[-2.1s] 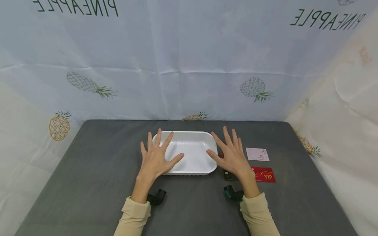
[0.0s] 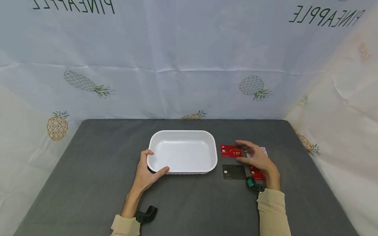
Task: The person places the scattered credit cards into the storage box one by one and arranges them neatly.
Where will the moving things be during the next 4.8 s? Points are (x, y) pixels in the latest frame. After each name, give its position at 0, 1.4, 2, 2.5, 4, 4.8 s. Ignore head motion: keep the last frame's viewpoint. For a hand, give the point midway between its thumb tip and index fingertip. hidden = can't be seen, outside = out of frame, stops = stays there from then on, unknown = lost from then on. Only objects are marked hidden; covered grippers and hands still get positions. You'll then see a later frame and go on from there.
red VIP card: (232, 151) (232, 151) (230, 151) (232, 147) (206, 135) (177, 138)
right hand: (237, 151) (236, 154) (234, 153) (236, 149) (210, 138) (180, 139)

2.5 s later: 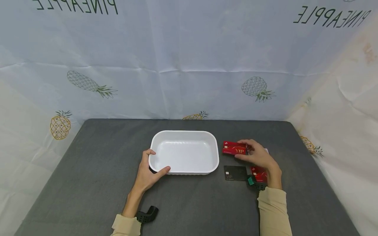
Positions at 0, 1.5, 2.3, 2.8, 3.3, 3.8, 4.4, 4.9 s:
red VIP card: (234, 148) (208, 137) (179, 139) (165, 140) (163, 144) (167, 145) (170, 149) (170, 149)
right hand: (238, 150) (212, 139) (182, 140) (168, 141) (164, 146) (168, 147) (170, 151) (171, 152)

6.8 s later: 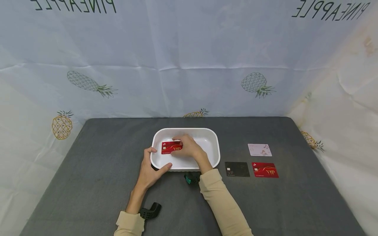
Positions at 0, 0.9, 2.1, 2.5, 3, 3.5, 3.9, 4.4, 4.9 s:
right hand: (171, 147) (178, 144) (206, 150) (214, 156) (228, 162) (241, 165) (245, 166) (246, 169) (245, 171)

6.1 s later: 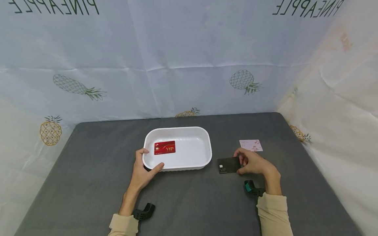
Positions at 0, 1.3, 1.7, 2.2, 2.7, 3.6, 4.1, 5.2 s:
black VIP card: (229, 165) (231, 158) (230, 153) (223, 145) (208, 141) (188, 142) (185, 144) (188, 145)
right hand: (237, 168) (237, 160) (237, 157) (230, 148) (215, 145) (193, 144) (190, 146) (191, 146)

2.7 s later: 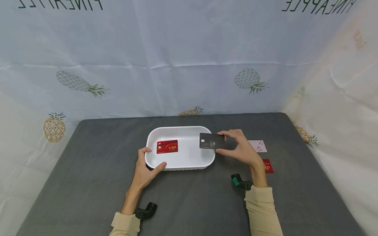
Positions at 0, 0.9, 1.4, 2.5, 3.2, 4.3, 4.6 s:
black VIP card: (212, 141) (191, 142) stops
right hand: (218, 145) (196, 143) (193, 146) (194, 146) (195, 145) (194, 142) (196, 138)

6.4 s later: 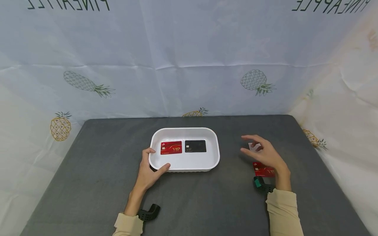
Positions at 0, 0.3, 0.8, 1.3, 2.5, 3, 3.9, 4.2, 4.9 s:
pink patterned card: (256, 147) (256, 147) (256, 147) (256, 147) (260, 148) (259, 150) (257, 142) (253, 139) (235, 137)
right hand: (245, 146) (254, 148) (265, 150) (268, 151) (267, 151) (265, 152) (263, 145) (259, 143) (240, 141)

